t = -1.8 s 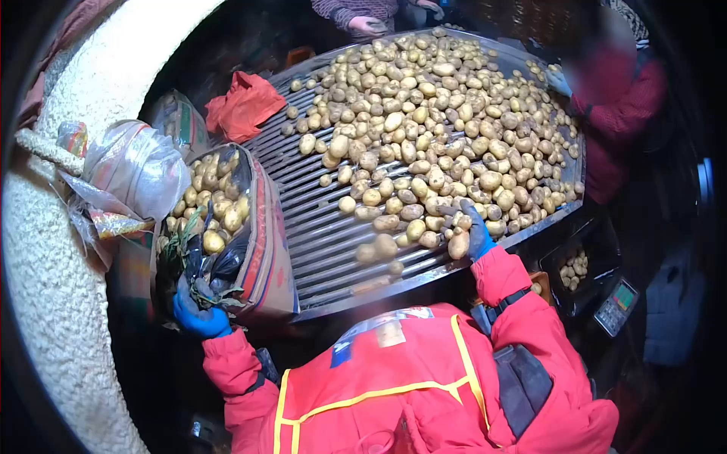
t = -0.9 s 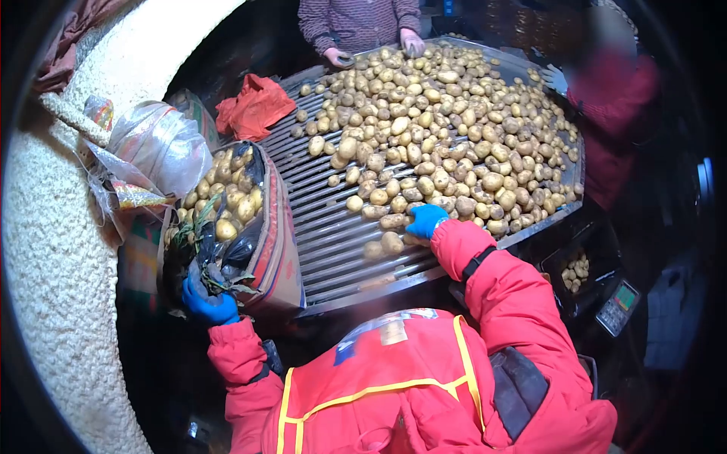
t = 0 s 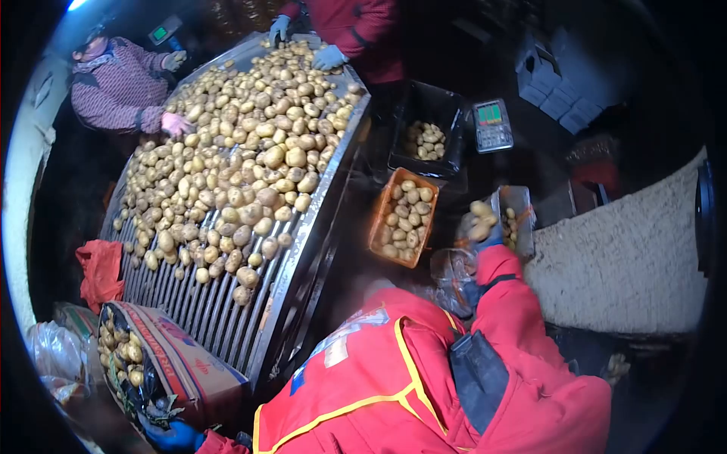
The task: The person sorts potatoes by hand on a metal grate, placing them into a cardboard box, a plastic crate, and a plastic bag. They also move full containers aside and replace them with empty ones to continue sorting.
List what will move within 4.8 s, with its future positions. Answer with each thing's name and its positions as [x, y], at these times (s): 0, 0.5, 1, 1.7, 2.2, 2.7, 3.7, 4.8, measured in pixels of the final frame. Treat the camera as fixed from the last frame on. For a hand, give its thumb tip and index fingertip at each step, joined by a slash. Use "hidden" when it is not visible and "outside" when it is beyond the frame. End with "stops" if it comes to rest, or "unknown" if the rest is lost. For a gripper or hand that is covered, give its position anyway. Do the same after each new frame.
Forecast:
handful of potatoes: hidden hidden hidden hidden hidden hidden [241, 201] [271, 149]
left hand: [147, 407]/[138, 413] [146, 410]/[137, 413] [146, 412]/[139, 416] [165, 436]/[150, 434] [160, 431]/[151, 434] [160, 432]/[152, 436] [166, 438]/[153, 438] [157, 428]/[149, 431]
right hand: [483, 215]/[476, 212] [373, 251]/[380, 250] [291, 183]/[283, 163] [285, 129]/[283, 118] [248, 117]/[247, 108] [259, 153]/[257, 149] [229, 189]/[228, 204] [259, 154]/[262, 153]

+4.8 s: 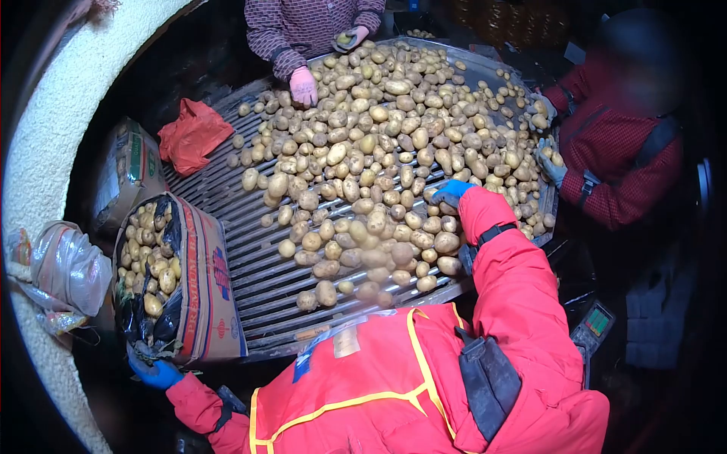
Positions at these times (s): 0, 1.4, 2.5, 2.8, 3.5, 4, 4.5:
right hand: [432, 202]/[433, 199] [334, 302]/[326, 280] [337, 307]/[331, 283] [337, 309]/[331, 284] [338, 306]/[331, 282] stops

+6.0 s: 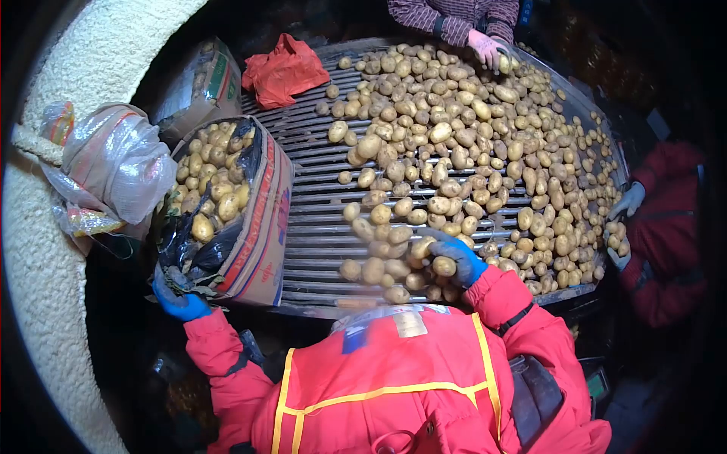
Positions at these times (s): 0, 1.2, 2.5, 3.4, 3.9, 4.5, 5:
handful of potatoes: [435, 258] [445, 241] [463, 256] [509, 214] [519, 226] [476, 225] [379, 209]
right hand: [432, 250]/[417, 239] [435, 238]/[434, 217] [457, 239]/[451, 230] [507, 197]/[502, 190] [530, 203]/[525, 191] [473, 205]/[478, 184] [382, 211]/[376, 191]

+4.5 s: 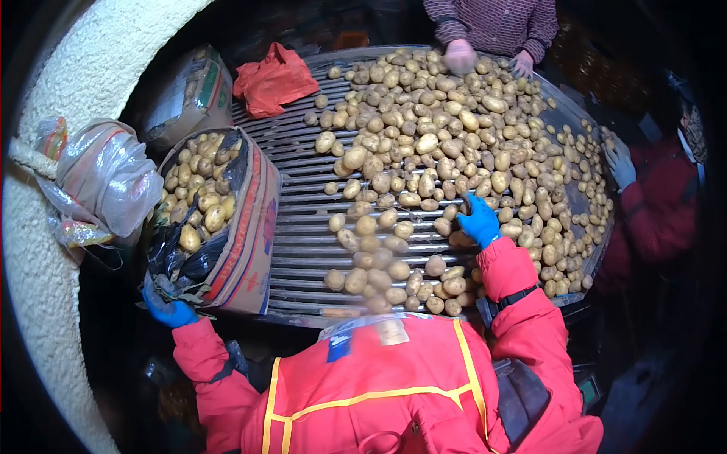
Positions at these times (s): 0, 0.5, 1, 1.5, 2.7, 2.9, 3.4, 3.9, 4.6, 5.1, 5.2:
handful of potatoes: [461, 236] [363, 221] [364, 225] [407, 249] [418, 255] [427, 253] [491, 239] [570, 275] [524, 426] outside hidden
left hand: [161, 278]/[149, 269] [162, 277]/[152, 267] [161, 277]/[153, 263] [162, 274]/[153, 266] [162, 279]/[150, 271] [162, 281]/[150, 272] [163, 280]/[151, 272] [156, 299]/[132, 298] [364, 331]/[370, 310] [389, 347]/[402, 336] [385, 342]/[397, 331]
right hand: [458, 216]/[463, 195] [366, 222]/[360, 203] [356, 217]/[352, 212] [392, 247]/[389, 232] [405, 254]/[402, 236] [416, 245]/[411, 233] [502, 220]/[481, 213] [592, 266]/[584, 239] [538, 429]/[545, 414] outside outside

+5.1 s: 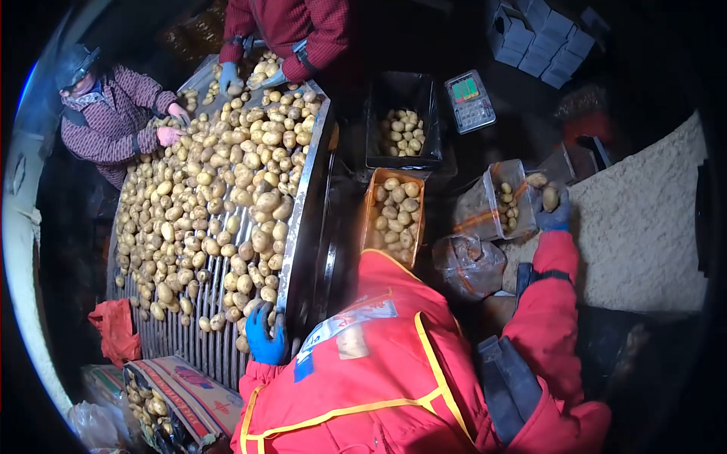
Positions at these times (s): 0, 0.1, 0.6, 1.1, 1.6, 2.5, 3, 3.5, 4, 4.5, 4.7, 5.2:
handful of potatoes: hidden hidden hidden hidden [261, 217] [255, 198] [403, 187] hidden hidden hidden hidden hidden
left hand: [280, 319]/[268, 305] [275, 322]/[263, 309] [260, 353]/[248, 348] [266, 375]/[256, 375] [265, 375]/[255, 375] [263, 374]/[257, 374] [263, 373]/[258, 372] [262, 374]/[257, 373] [262, 374]/[254, 375] [264, 374]/[255, 376] [265, 374]/[255, 376] [249, 322]/[232, 326]
right hand: [556, 191]/[549, 187] [542, 213]/[535, 211] [351, 229]/[349, 219] [276, 223]/[249, 204] [273, 209]/[241, 199] [253, 186]/[249, 193] [403, 167]/[389, 176] [332, 198]/[329, 190] [261, 243]/[250, 236] [256, 315]/[240, 302] [261, 316]/[244, 303] [263, 309]/[247, 303]

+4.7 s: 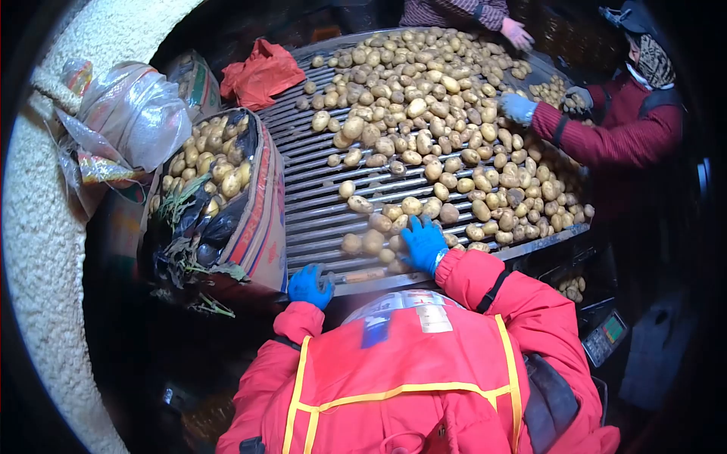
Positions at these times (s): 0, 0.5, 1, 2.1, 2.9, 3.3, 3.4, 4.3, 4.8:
handful of potatoes: hidden [408, 242] [407, 239] [491, 185] [451, 214] [443, 211] [464, 207] [523, 349] hidden
handful of potatoes: hidden hidden [363, 236] [377, 215] [396, 195] [393, 181] [400, 183] [501, 318] hidden
left hand: [332, 279]/[323, 267] [387, 247]/[368, 227] [374, 242]/[352, 228] [379, 200]/[368, 201] [410, 189]/[401, 189] [378, 159]/[395, 167] [384, 161]/[401, 167] [518, 295]/[514, 312] [496, 295]/[492, 305]
right hand: [399, 257]/[402, 233] [409, 258]/[405, 237] [404, 259]/[407, 237] [496, 167]/[487, 175] [446, 232]/[447, 214] [439, 211]/[442, 212] [460, 191]/[453, 197] [543, 349]/[531, 337] [511, 336]/[506, 333]

